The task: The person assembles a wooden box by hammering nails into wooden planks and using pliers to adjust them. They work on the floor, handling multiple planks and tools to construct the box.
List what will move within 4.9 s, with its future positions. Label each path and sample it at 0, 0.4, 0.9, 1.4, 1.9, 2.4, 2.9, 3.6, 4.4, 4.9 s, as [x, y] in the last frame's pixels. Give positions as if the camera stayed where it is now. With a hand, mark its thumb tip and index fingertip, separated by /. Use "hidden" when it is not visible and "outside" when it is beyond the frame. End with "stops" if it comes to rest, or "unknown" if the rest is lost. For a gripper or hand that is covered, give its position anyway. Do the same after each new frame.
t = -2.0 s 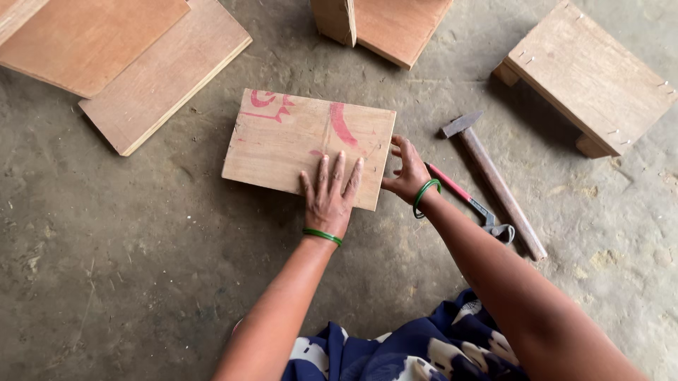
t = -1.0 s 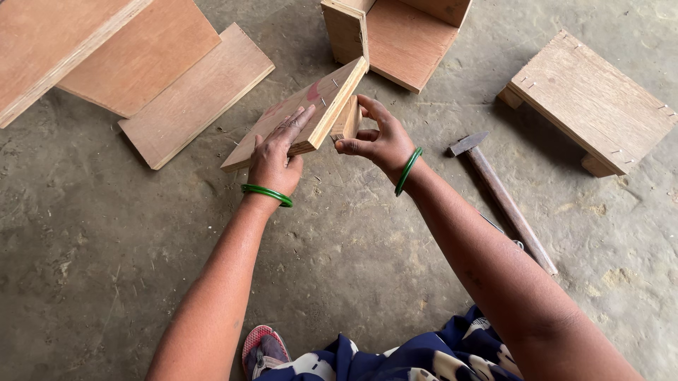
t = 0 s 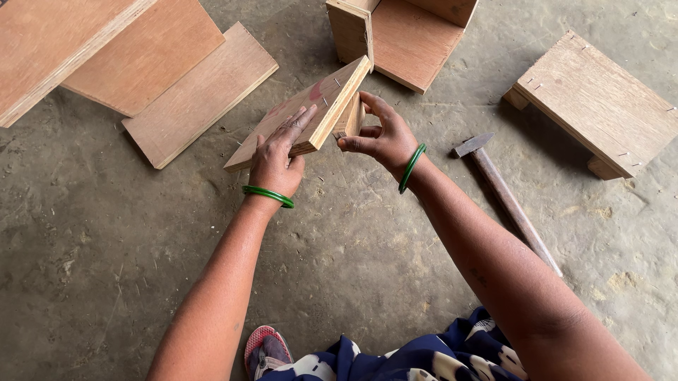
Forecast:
plywood board with red markings: [301, 115] [302, 115] [296, 107] [301, 103] [301, 106] [305, 121] [324, 151] [330, 171] [332, 173] [336, 174]
small wooden block: [350, 117] [353, 117] [339, 108] [343, 106] [345, 109] [361, 122] hidden hidden hidden hidden
left hand: [295, 155]/[314, 107] [297, 155]/[316, 107] [283, 144]/[302, 93] [290, 142]/[306, 88] [292, 146]/[309, 93] [310, 157]/[325, 109] [340, 190]/[366, 158] [367, 217]/[383, 190] [367, 224]/[386, 195] [372, 240]/[388, 196]
right hand: [339, 143]/[361, 93] [341, 141]/[362, 94] [320, 136]/[361, 81] [322, 134]/[363, 79] [325, 136]/[364, 84] [340, 151]/[373, 94] [376, 184]/[394, 134] [390, 211]/[402, 166] [398, 215]/[406, 169] [391, 217]/[407, 158]

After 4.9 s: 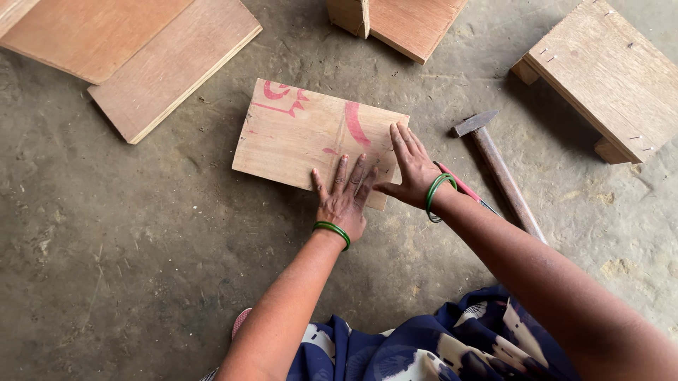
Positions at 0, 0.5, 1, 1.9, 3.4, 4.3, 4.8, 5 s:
wooden-handled hammer: [506, 184] [506, 184] [506, 184] [498, 185] [447, 176] [447, 173] [446, 176] [445, 171]
left hand: [357, 211]/[375, 166] [375, 189]/[362, 147] [376, 190]/[372, 148] [368, 196]/[368, 149] [386, 193]/[373, 150] stops
right hand: [377, 189]/[396, 126] [377, 194]/[394, 131] [391, 194]/[389, 132] [476, 184]/[487, 165] [444, 194]/[433, 153] [442, 187]/[437, 147] [439, 191]/[428, 151] [443, 185]/[437, 145]

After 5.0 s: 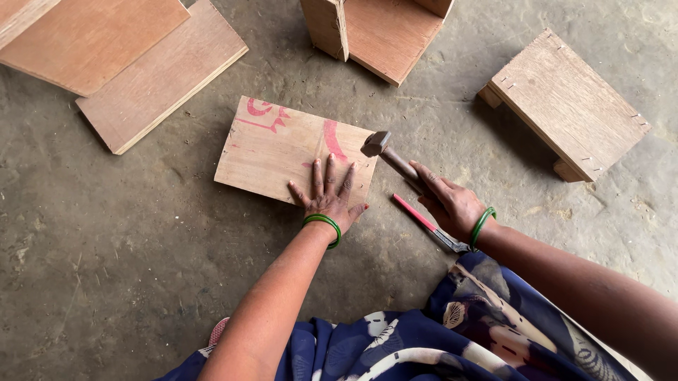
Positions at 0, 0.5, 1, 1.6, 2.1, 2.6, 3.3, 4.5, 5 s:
right hand: [421, 200]/[415, 162] [420, 205]/[410, 167] [424, 198]/[419, 161] [422, 200]/[416, 169] [423, 207]/[414, 177] [423, 200]/[419, 169] [422, 204]/[418, 173] [416, 206]/[412, 176] [418, 205]/[413, 179]

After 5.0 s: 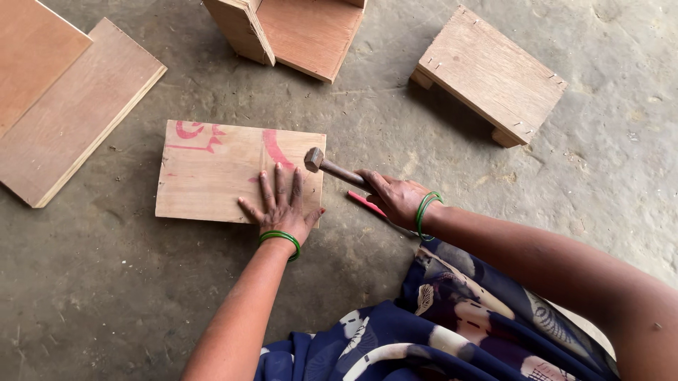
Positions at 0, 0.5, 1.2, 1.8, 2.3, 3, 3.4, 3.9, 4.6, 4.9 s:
wooden-handled hammer: [368, 185] [369, 182] [370, 185] [372, 185] [364, 181] [351, 189] [361, 189] [385, 178] [393, 177] [393, 177]
left hand: [322, 211]/[296, 170] [324, 210]/[298, 169] [324, 211]/[298, 170] [323, 211]/[298, 170] [318, 207]/[294, 166] [316, 211]/[291, 165] [320, 225]/[293, 172] [324, 225]/[298, 171] [317, 222]/[301, 171] [314, 221]/[299, 170]
right hand: [367, 198]/[358, 173] [369, 196]/[362, 170] [371, 198]/[364, 172] [370, 199]/[364, 175] [361, 195]/[360, 171] [348, 202]/[350, 174] [357, 207]/[358, 182] [373, 186]/[381, 170] [442, 362]/[446, 346] [407, 380]/[411, 367]

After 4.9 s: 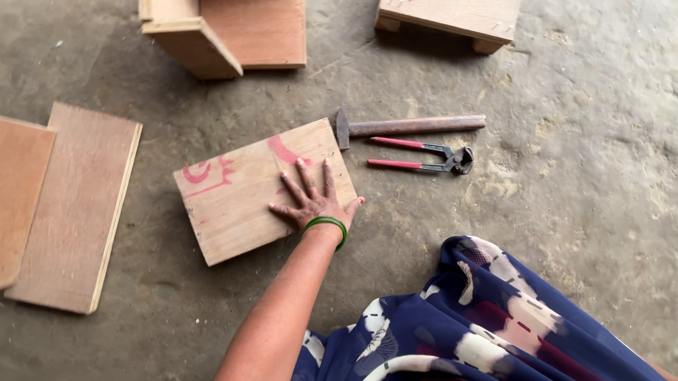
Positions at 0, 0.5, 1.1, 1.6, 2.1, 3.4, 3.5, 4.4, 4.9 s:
wooden-handled hammer: [409, 126] [409, 126] [409, 126] [409, 126] [413, 139] [399, 173] [398, 178] [418, 168] [412, 172]
left hand: [362, 201]/[325, 160] [364, 202]/[327, 160] [357, 208]/[330, 163] [362, 211]/[334, 165] [361, 215]/[332, 168] [363, 209]/[335, 164] stops
right hand: [498, 304]/[495, 291] [479, 334]/[477, 325] [469, 271]/[467, 263] [477, 138]/[476, 133] [444, 144]/[438, 129] [421, 209]/[416, 202] [419, 213]/[415, 202] [421, 181]/[418, 179] [413, 194]/[412, 168]

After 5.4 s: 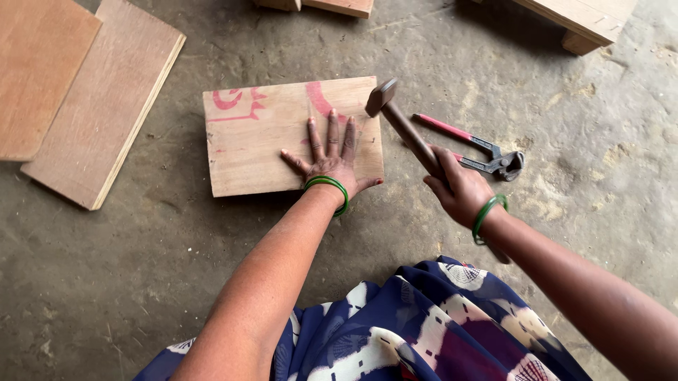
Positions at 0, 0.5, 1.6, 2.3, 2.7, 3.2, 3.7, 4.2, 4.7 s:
wooden-handled hammer: [431, 162] [439, 185] [439, 185] [448, 163] [431, 163] [457, 159] [464, 171] [440, 159] [434, 169]
red-handled pliers: [471, 150] [469, 144] [561, 151] stops
right hand: [425, 180]/[431, 151] [460, 163]/[469, 147] [457, 194]/[474, 173] [440, 178]/[442, 154] [424, 173]/[421, 170] [449, 176]/[470, 157] [448, 183]/[455, 155] [434, 179]/[440, 142] [427, 183]/[431, 147]

